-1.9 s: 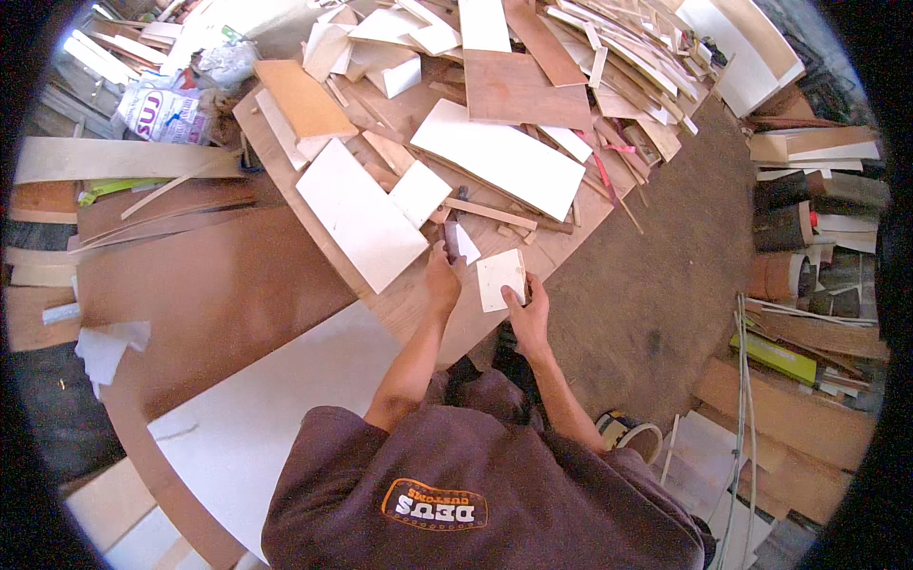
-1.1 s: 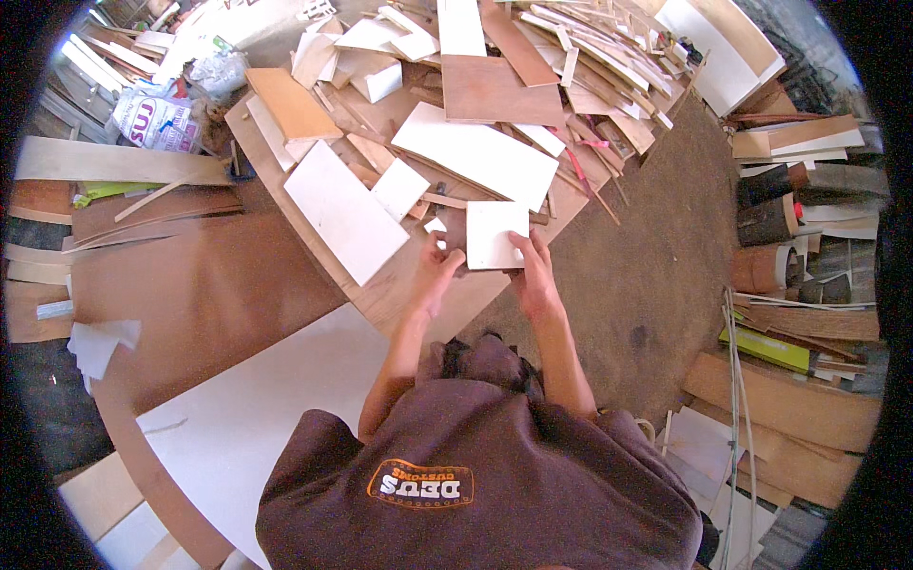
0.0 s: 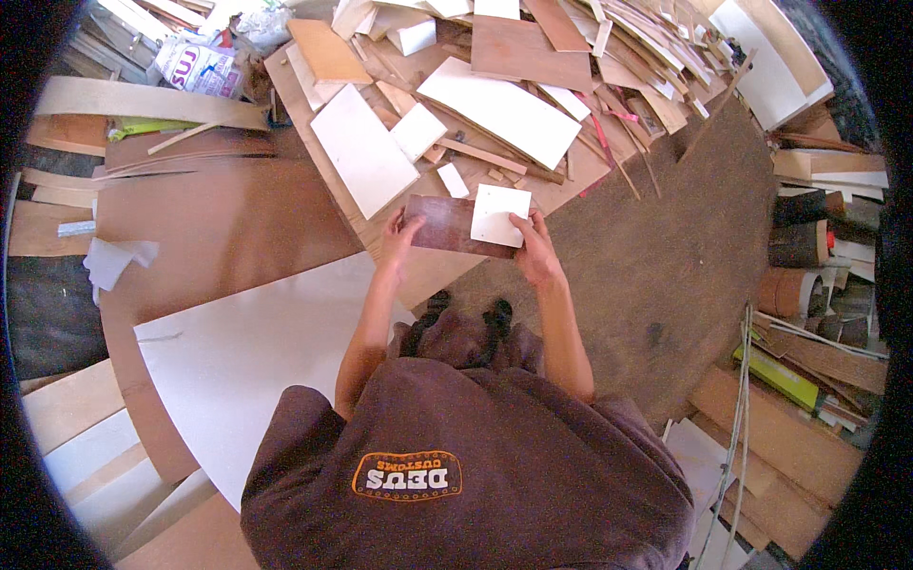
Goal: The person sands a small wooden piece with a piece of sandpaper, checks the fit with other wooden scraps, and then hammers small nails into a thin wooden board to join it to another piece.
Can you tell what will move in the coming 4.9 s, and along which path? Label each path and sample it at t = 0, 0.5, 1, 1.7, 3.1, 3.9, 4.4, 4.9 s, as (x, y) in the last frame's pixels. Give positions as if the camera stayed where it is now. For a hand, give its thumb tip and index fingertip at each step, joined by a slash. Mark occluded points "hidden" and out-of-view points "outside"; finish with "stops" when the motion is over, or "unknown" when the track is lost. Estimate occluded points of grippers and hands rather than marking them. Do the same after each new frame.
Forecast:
small square wooden piece: (501, 215) (458, 227) (437, 233) (422, 229) (418, 236) (428, 228) stops
reddish-brown sandpaper: (448, 225) (418, 246) (410, 252) (402, 246) (402, 249) (395, 252) (405, 244) (406, 245)
left hand: (425, 221)/(399, 205) (400, 247)/(372, 238) (396, 262)/(382, 258) (416, 250)/(394, 250) (422, 246)/(397, 260) stops
right hand: (515, 213)/(519, 209) (462, 227)/(473, 222) (442, 233)/(445, 222) (424, 225)/(411, 210) (424, 234)/(403, 231) (411, 238)/(390, 238) (444, 223)/(424, 210) (437, 227)/(430, 219)

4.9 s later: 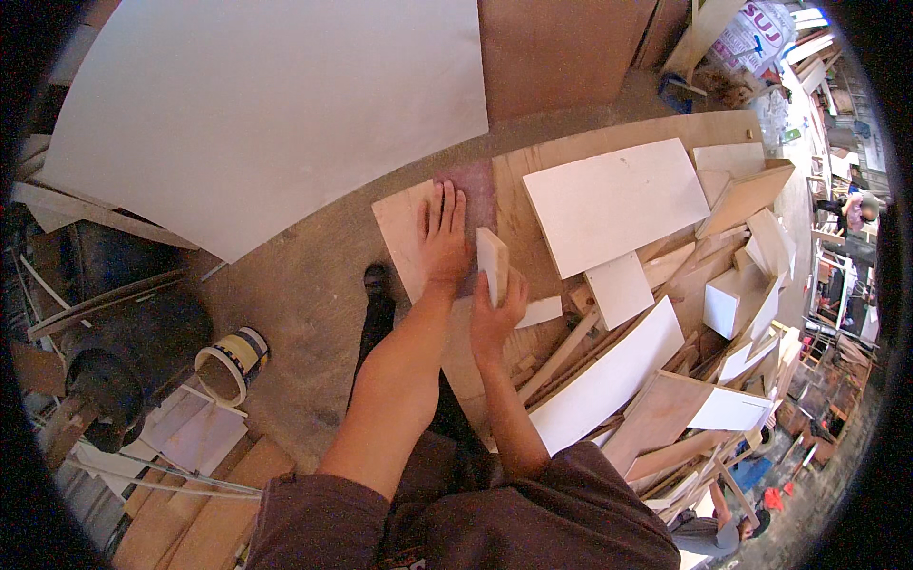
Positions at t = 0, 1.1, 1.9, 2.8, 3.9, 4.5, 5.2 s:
small square wooden piece: (492, 264) (478, 223) (478, 228) (475, 250) (470, 259) (478, 172) (477, 261)
reddish-brown sandpaper: (475, 208) (470, 190) (462, 198) (464, 209) stops
left hand: (462, 228)/(458, 192) (466, 229)/(452, 198) (441, 225)/(429, 194) (436, 228)/(428, 196) (440, 230)/(429, 198) (443, 223)/(436, 191) (435, 224)/(426, 192)
right hand: (486, 273)/(500, 264) (483, 235)/(493, 222) (480, 240)/(494, 231) (473, 250)/(483, 243) (465, 261)/(480, 252) (482, 198)/(496, 195) (474, 256)/(486, 245)

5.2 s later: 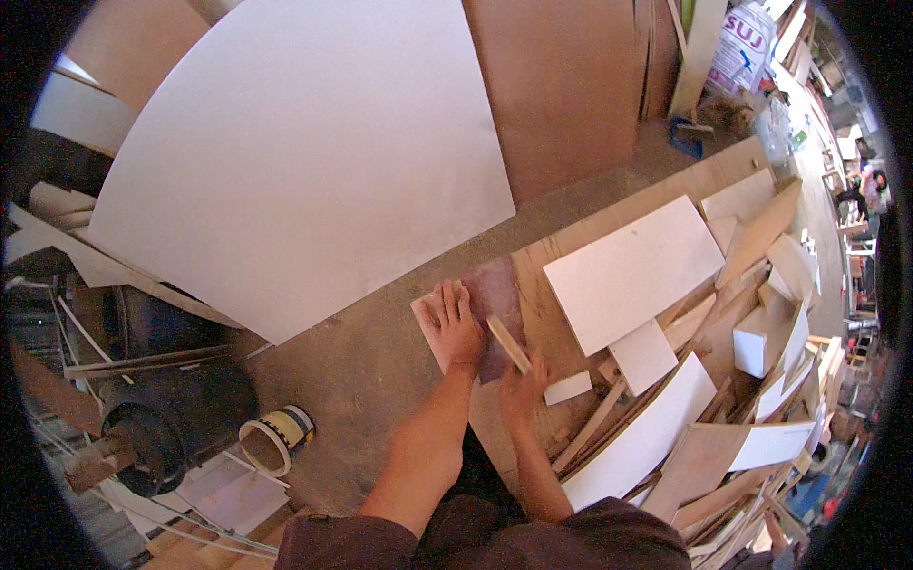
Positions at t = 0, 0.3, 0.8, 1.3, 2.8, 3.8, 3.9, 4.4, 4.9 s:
small square wooden piece: (509, 345) (500, 337) (510, 354) (502, 327) (499, 346) (505, 336) (508, 314) (517, 266) (513, 278)
right hand: (506, 340)/(517, 329) (506, 352)/(518, 342) (506, 358)/(520, 356) (497, 338)/(514, 339) (504, 361)/(517, 347) (510, 343)/(525, 334) (514, 321)/(530, 312) (516, 304)/(535, 294) (516, 309)/(531, 303)

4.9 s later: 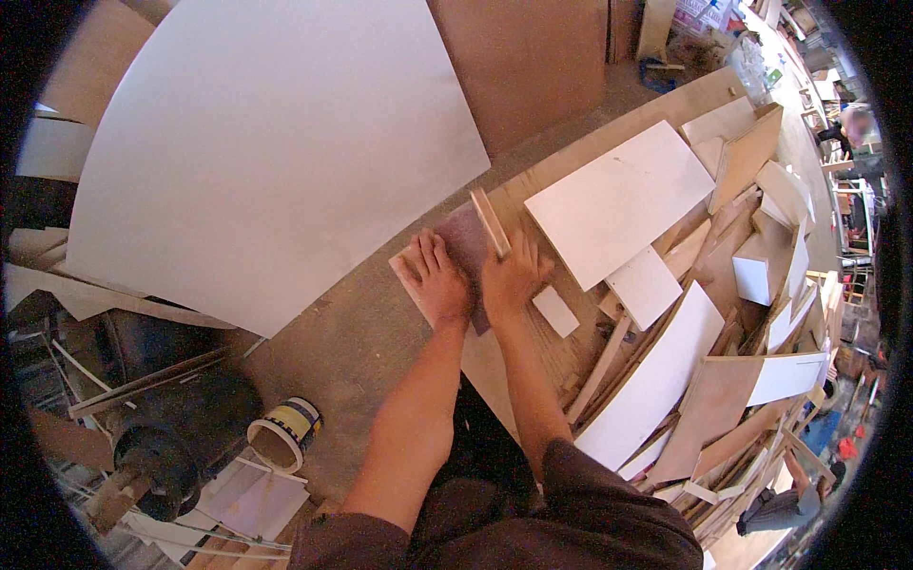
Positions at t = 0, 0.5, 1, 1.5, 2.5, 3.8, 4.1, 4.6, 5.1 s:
small square wooden piece: (491, 222) (484, 268) (484, 303) (495, 310) (609, 344) (613, 314) (616, 318) (670, 409) (698, 479)
reddish-brown sandpaper: (466, 249) (459, 243) (471, 252) (474, 256) (470, 218) (458, 162) (524, 228) (596, 301) (669, 386)
left hand: (448, 263)/(434, 237) (446, 265)/(430, 240) (445, 266)/(430, 242) (451, 259)/(430, 242) (452, 230)/(450, 221) (421, 178)/(434, 161) (480, 235)/(495, 220) (603, 405)/(640, 350) (664, 493)/(741, 467)
right hand: (499, 254)/(513, 246) (492, 288)/(503, 280) (488, 308)/(499, 302) (493, 306)/(506, 301) (593, 360)/(605, 346) (617, 342)/(604, 312) (616, 351)/(600, 329) (682, 440)/(675, 403) (702, 485)/(701, 459)

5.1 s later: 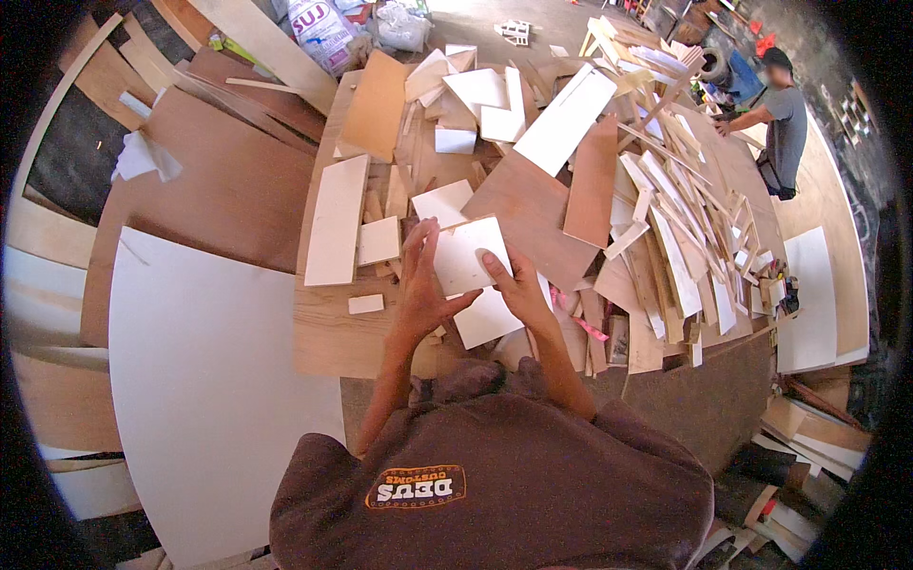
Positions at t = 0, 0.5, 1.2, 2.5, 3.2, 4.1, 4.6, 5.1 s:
small square wooden piece: (471, 256) (510, 247) (522, 262) (536, 223) (503, 274) (375, 331) (357, 352) (374, 331)
reddish-brown sandpaper: (378, 256) (412, 237) stops
left hand: (475, 290)/(435, 222) (513, 261)/(493, 222) (505, 254)/(498, 228) (496, 234)/(477, 199) (461, 265)/(448, 260) (351, 341)/(345, 337) (293, 387)/(296, 382) (296, 385)/(299, 378)
right hand: (484, 253)/(477, 247) (521, 253)/(526, 225) (535, 241)/(532, 231) (568, 236)/(570, 204) (532, 280)/(534, 250) (390, 343)/(384, 321) (363, 361)/(363, 347) (375, 348)/(379, 341)

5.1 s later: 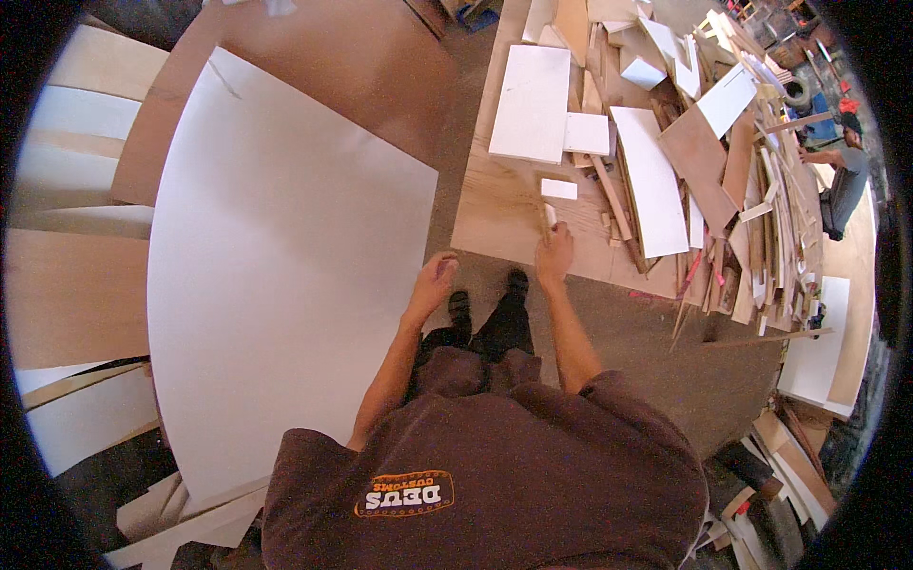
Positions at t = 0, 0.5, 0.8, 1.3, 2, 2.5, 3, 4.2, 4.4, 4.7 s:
small square wooden piece: (548, 218) (531, 199) (539, 169) (570, 134) (557, 176) (555, 178) (528, 138) (581, 132) (584, 163) (599, 181)
white rectangular board: (531, 103) (531, 103) (531, 103) (531, 103) (531, 103) (531, 103) (517, 111) (602, 85) (615, 121) (595, 128)
left hand: (452, 263)/(452, 256) (462, 232)/(452, 216) (525, 178)/(512, 150) (549, 112)/(550, 104) (545, 149)/(544, 149) (520, 122)/(521, 120) (512, 93)/(512, 66) (568, 75)/(604, 77) (581, 123)/(612, 112) (625, 125)/(634, 154)
right hand: (542, 236)/(551, 229) (532, 211)/(544, 201) (548, 186)/(562, 164) (590, 134)/(601, 121) (559, 183)/(567, 195) (550, 178)/(552, 189) (524, 141)/(539, 151) (567, 128)/(586, 143) (569, 154)/(588, 176) (585, 176)/(613, 203)

